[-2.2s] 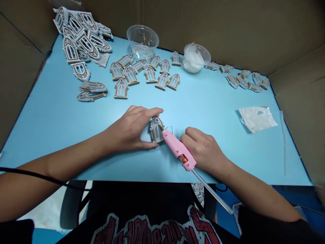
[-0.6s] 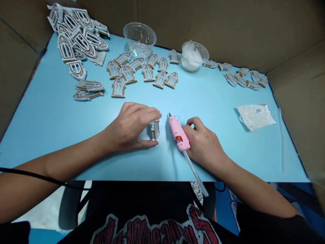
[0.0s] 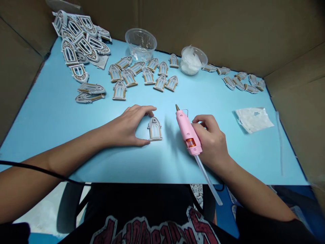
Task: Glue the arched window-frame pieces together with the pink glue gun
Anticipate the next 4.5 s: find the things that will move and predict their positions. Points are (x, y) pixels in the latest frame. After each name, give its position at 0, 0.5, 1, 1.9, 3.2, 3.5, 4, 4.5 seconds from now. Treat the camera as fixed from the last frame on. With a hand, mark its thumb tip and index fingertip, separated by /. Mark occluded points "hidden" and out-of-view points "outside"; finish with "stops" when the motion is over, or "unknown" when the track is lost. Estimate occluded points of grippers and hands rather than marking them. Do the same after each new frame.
pink glue gun: (188, 132) (190, 131) (185, 137) (177, 146) (178, 147) (179, 147) (178, 145) (176, 146)
small white-and-gold arched window frame: (154, 129) (155, 131) (146, 125) (156, 132) stops
left hand: (149, 140)/(155, 114) (148, 134)/(158, 109) (145, 140)/(151, 102) (154, 145)/(164, 115) (154, 143)/(163, 114) (154, 144)/(163, 115) (154, 143)/(163, 114) (155, 140)/(164, 117)
right hand: (190, 132)/(190, 135) (190, 132)/(190, 135) (185, 136)/(187, 140) (182, 139)/(184, 151) (183, 139)/(186, 151) (184, 139)/(186, 152) (183, 140)/(183, 148) (181, 141)/(179, 146)

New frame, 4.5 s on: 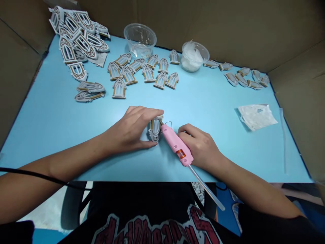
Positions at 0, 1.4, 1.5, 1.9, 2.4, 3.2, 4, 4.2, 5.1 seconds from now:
pink glue gun: (177, 144) (197, 119) (199, 121) (203, 118) (230, 99) (181, 140) (177, 148) stops
small white-and-gold arched window frame: (155, 129) (172, 130) (233, 85) stops
small white-and-gold arched window frame: (119, 88) (119, 88) (119, 88) (124, 95) (129, 102) (145, 121) (154, 133) stops
left hand: (156, 139)/(164, 115) (154, 148)/(155, 138) (153, 131)/(156, 108) (137, 106)/(130, 83) (136, 108)/(130, 87) (143, 133)/(153, 104) (152, 147)/(162, 114) (152, 148)/(162, 115) (155, 147)/(160, 118)
right hand: (182, 140)/(180, 144) (195, 125)/(197, 126) (196, 124)/(198, 126) (196, 123)/(199, 126) (214, 111)/(212, 108) (185, 136)/(184, 142) (180, 139)/(181, 147) (181, 139)/(184, 148) (185, 138)/(189, 149)

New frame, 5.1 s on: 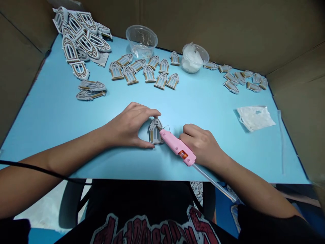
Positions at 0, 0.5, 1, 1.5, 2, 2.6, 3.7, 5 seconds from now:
pink glue gun: (178, 147) (177, 146) (177, 145) (177, 144) (176, 144) (194, 123) (190, 126) (178, 146)
small white-and-gold arched window frame: (155, 131) (155, 130) (155, 129) (155, 128) (155, 128) (153, 126) (150, 124) (155, 131)
left hand: (154, 146)/(159, 118) (155, 144)/(158, 117) (156, 142)/(157, 116) (156, 141)/(156, 116) (157, 140)/(157, 117) (152, 142)/(154, 110) (152, 140)/(146, 121) (157, 146)/(164, 119)
right hand: (184, 137)/(188, 149) (185, 137)/(188, 149) (183, 137)/(185, 147) (182, 138)/(181, 144) (182, 138)/(181, 144) (194, 128)/(195, 129) (191, 129)/(190, 130) (184, 136)/(186, 148)

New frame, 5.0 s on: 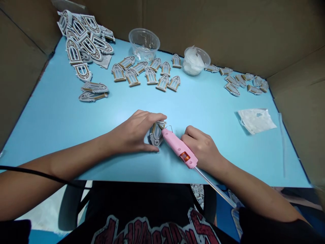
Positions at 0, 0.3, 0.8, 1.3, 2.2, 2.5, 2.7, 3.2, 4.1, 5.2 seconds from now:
pink glue gun: (180, 148) (180, 148) (181, 148) (179, 147) (180, 146) (189, 131) (198, 124) (202, 125) (234, 93) (182, 148)
small white-and-gold arched window frame: (157, 133) (157, 133) (157, 131) (156, 132) (156, 131) (155, 128) (157, 135) (228, 96) stops
small white-and-gold arched window frame: (174, 83) (174, 83) (174, 83) (174, 83) (174, 83) (174, 83) (174, 83) (174, 83) (165, 112) (156, 132)
small white-and-gold arched window frame: (162, 83) (162, 83) (162, 83) (162, 83) (162, 83) (162, 83) (162, 83) (162, 83) (156, 102) hidden
left hand: (158, 148)/(166, 121) (158, 148)/(165, 121) (158, 148)/(164, 120) (158, 146)/(164, 119) (159, 143)/(164, 121) (155, 142)/(161, 118) (153, 148)/(163, 119) (156, 142)/(159, 113) (157, 120)/(154, 116) (154, 144)/(164, 116)
right hand: (185, 138)/(187, 150) (185, 138)/(188, 151) (187, 139)/(189, 151) (185, 139)/(182, 145) (185, 139)/(182, 145) (192, 134)/(191, 135) (197, 128)/(199, 131) (201, 126)/(202, 131) (222, 100)/(218, 96) (184, 139)/(185, 147)

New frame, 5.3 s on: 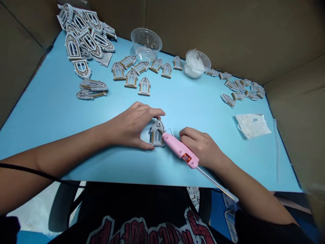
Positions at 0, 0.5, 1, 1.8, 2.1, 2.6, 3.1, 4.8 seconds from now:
pink glue gun: (180, 150) (180, 151) (182, 150) (183, 149) (182, 149) (181, 147) (181, 147) (201, 122)
left hand: (152, 146)/(163, 118) (154, 149)/(163, 120) (156, 148)/(163, 118) (158, 146)/(162, 118) (158, 144)/(162, 117) (159, 142)/(162, 117) (161, 140)/(164, 119) unknown
right hand: (183, 140)/(183, 149) (184, 141)/(185, 151) (184, 141)/(186, 151) (185, 140)/(187, 151) (184, 140)/(186, 149) (186, 141)/(185, 148) (185, 141)/(183, 146) (195, 124)/(201, 129)

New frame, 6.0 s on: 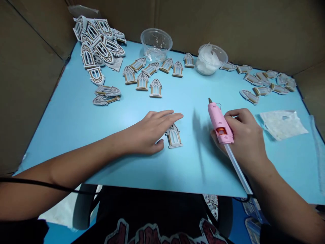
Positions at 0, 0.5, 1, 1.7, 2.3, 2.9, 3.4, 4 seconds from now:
pink glue gun: (220, 123) (216, 124) (201, 143) (194, 149) (193, 149) (195, 149) stops
small white-and-gold arched window frame: (173, 136) (164, 131) (167, 132) (172, 135) stops
left hand: (163, 137)/(183, 120) (166, 148)/(170, 112) (164, 144)/(175, 112) (171, 147)/(181, 115) (173, 149)/(181, 118) (173, 148)/(180, 118) stops
right hand: (214, 128)/(219, 132) (212, 130)/(215, 131) (198, 145)/(200, 148) (198, 143)/(200, 152) stops

